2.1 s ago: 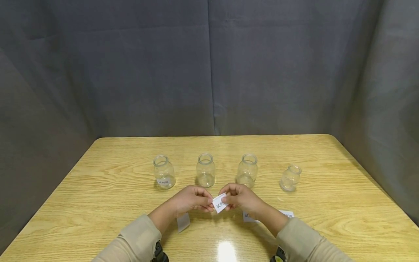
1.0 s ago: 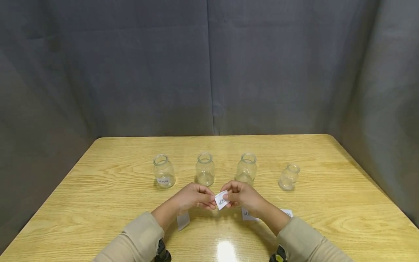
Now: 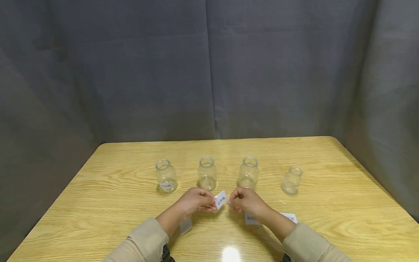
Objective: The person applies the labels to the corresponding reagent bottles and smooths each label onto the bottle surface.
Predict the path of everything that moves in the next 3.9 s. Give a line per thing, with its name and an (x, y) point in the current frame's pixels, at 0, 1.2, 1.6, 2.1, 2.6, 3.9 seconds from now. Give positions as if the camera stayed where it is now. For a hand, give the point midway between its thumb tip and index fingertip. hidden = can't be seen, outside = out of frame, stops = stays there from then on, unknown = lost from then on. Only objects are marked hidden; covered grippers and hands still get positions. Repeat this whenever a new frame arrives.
white handwritten label: (221, 199) (225, 202) (228, 203) (229, 204) (230, 202) (219, 203)
blank white label backing paper: hidden (216, 204) (216, 204) (214, 205) (213, 219) (213, 221)
left hand: (217, 197) (214, 197) (213, 197) (211, 198) (212, 205) (215, 196)

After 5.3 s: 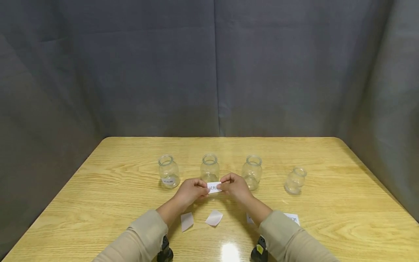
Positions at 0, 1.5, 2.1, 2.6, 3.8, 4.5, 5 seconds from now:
left hand: (210, 186) (207, 180) (205, 178) (207, 173) (204, 175) (202, 181) (214, 188)
right hand: (219, 181) (217, 178) (217, 176) (216, 174) (215, 176) (221, 182) (232, 188)

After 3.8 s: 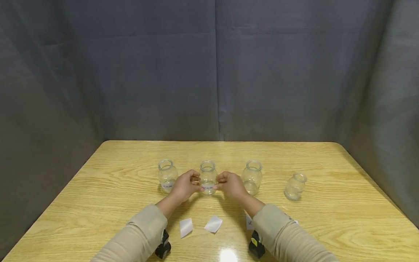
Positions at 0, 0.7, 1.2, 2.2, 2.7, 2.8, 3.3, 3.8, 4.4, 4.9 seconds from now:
white handwritten label: (251, 223) (251, 223) (251, 223) (251, 223) (254, 223) (255, 223) (255, 223) (254, 223) (254, 216) (255, 216)
left hand: (204, 179) (202, 185) (214, 193) (241, 207) (244, 209) (245, 209) (247, 210) (247, 207) stops
right hand: (215, 180) (221, 186) (232, 193) (253, 206) (255, 215) (255, 217) (256, 218) (256, 216) (255, 207) (255, 209)

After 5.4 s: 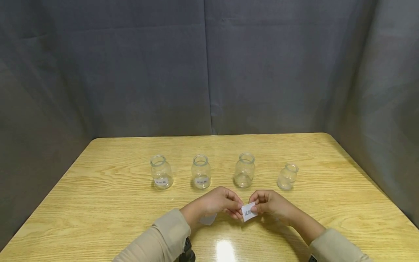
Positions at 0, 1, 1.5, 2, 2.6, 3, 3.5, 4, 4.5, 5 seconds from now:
white handwritten label: (249, 211) (247, 205) (244, 199) (241, 198) (242, 197) (243, 199) (245, 201) (247, 205) (250, 201) (253, 201)
blank white label backing paper: hidden hidden hidden hidden hidden (238, 200) (237, 201) (236, 203) (237, 203) (238, 214)
left hand: (242, 204) (238, 198) (237, 194) (237, 193) (239, 194) (236, 192) (236, 191) (233, 194) (234, 194) (237, 202)
right hand: (248, 204) (246, 198) (247, 193) (240, 196) (240, 195) (243, 194) (244, 195) (248, 198) (251, 194) (252, 193)

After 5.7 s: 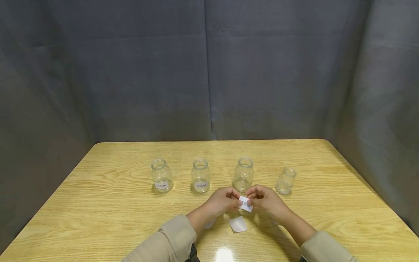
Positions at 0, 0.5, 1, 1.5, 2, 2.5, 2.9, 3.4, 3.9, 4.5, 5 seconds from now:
white handwritten label: (245, 204) (247, 194) (244, 189) (245, 188) stops
left hand: (241, 197) (241, 189) (239, 186) (239, 185) (239, 183) (238, 182) (238, 182) (238, 176) (238, 178) (237, 178) (236, 184)
right hand: (245, 194) (249, 190) (249, 186) (250, 185) (249, 183) (249, 182) (250, 181) (248, 176) (248, 178) (249, 178) (256, 183)

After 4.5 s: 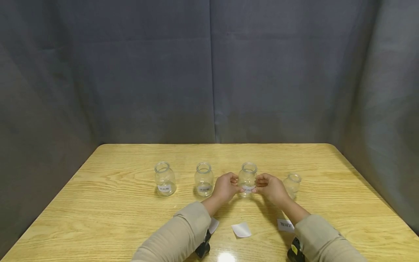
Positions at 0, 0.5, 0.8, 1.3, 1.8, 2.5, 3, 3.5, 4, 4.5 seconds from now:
white handwritten label: (285, 225) (285, 225) (285, 225) (285, 225) (285, 225) (287, 225) (287, 225) (288, 226) (283, 218) (278, 206)
left hand: (240, 182) (239, 188) (246, 194) (262, 206) (272, 212) (276, 213) (276, 213) (279, 215) (275, 211) (269, 203)
right hand: (252, 182) (260, 188) (265, 192) (282, 201) (290, 213) (288, 220) (288, 220) (286, 219) (281, 209) (277, 205)

